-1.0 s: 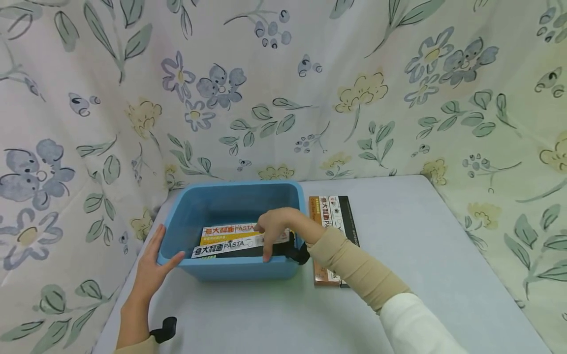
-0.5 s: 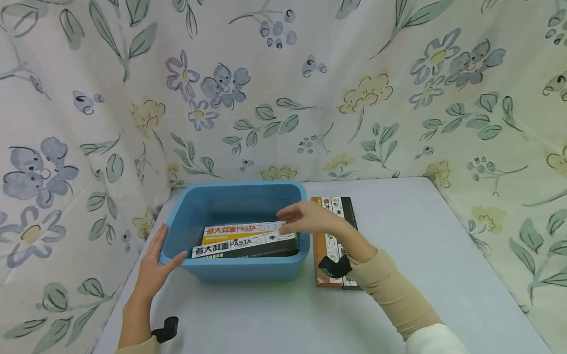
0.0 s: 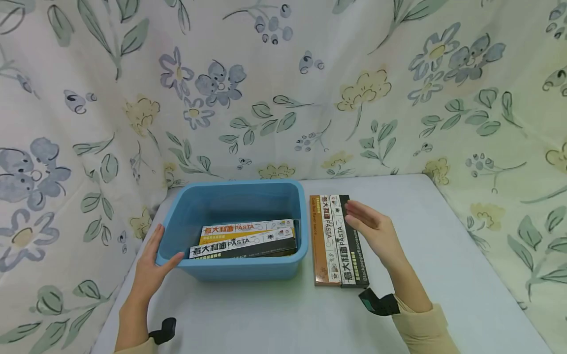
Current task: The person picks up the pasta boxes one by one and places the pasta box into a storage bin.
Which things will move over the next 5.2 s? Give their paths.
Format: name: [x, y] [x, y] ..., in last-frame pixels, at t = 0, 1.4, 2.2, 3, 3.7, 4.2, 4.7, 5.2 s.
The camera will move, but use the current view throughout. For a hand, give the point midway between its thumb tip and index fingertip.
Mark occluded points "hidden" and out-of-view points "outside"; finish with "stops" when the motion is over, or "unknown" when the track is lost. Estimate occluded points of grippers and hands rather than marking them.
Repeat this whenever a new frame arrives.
black and white pasta box: [348, 239] [347, 237] [349, 241] [352, 239] [352, 224] [351, 213] [345, 200] [329, 200]
right hand: [347, 211] [352, 272] [357, 277] [364, 274] [368, 264] [370, 252] [371, 234] [361, 228]

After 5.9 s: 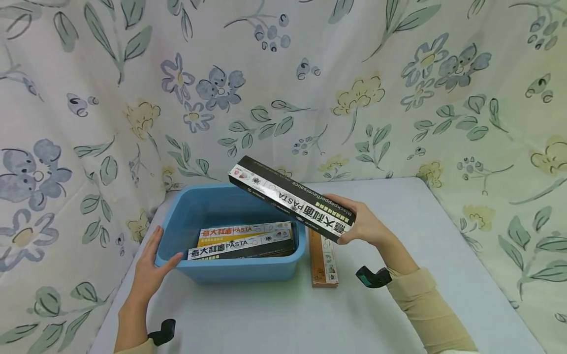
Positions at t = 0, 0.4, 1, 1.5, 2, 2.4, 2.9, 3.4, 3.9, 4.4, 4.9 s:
black and white pasta box: [291, 199] [266, 207] [247, 219] [245, 219] [240, 218] [237, 219] [240, 228] stops
right hand: [330, 219] [309, 214] [276, 211] [268, 209] [271, 207] [269, 208] [272, 197] [313, 185] [332, 226] [326, 258] [322, 266]

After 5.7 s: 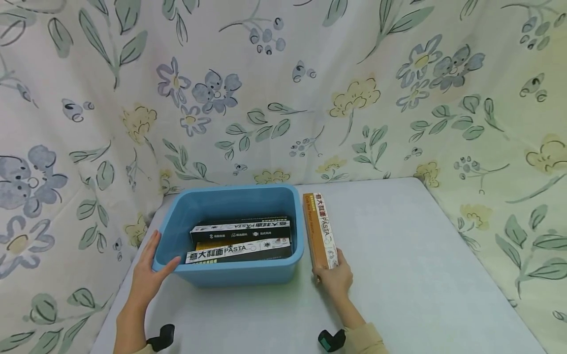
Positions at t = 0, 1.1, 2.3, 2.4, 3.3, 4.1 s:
orange and white pasta box: [321, 234] [321, 211] [254, 219] [252, 221] [237, 241] [232, 244]
right hand: [327, 259] [338, 234] [290, 222] [286, 223] [260, 237] [254, 240]

